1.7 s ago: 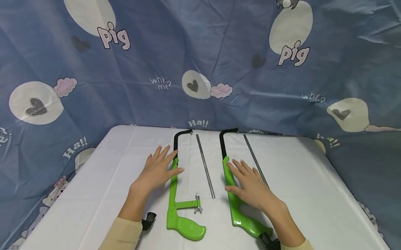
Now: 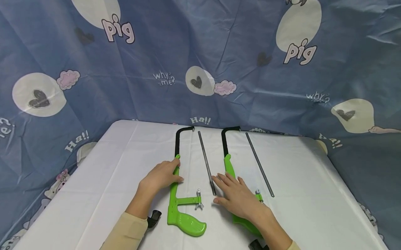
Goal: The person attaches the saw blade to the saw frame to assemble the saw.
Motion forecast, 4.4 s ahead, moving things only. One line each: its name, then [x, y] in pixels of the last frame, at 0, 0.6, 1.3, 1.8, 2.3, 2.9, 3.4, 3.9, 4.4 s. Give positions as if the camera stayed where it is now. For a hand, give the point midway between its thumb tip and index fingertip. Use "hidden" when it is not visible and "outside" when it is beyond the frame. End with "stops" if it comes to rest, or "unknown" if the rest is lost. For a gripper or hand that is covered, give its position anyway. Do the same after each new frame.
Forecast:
right hand: [209, 187] [207, 196] [208, 195] [211, 191] [213, 191] [215, 191] [215, 191] [215, 190] [214, 188]

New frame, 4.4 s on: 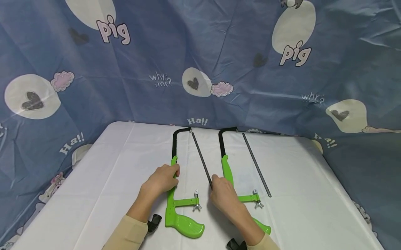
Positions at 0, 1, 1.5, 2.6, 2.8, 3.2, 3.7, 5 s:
thin gray saw blade: [203, 162] [204, 162] [202, 160] [200, 160] [202, 159] [204, 158] [203, 158] [196, 158]
right hand: [212, 189] [214, 188] [209, 183] [208, 179] [210, 178] [211, 176] [210, 177] [198, 186]

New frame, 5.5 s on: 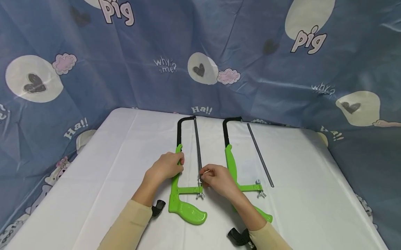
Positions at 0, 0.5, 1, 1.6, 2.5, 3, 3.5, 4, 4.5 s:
left hand: [177, 166] [177, 166] [177, 166] [177, 166] [186, 190] [190, 195] [189, 194] [190, 193] [192, 193]

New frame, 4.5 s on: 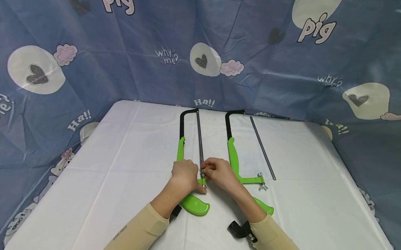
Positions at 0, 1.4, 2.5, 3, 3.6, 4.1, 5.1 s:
left hand: [194, 185] [191, 183] [180, 156] [178, 155] [180, 157] stops
right hand: [199, 170] [198, 171] [200, 175] [200, 180] [202, 187] [203, 187] [203, 190]

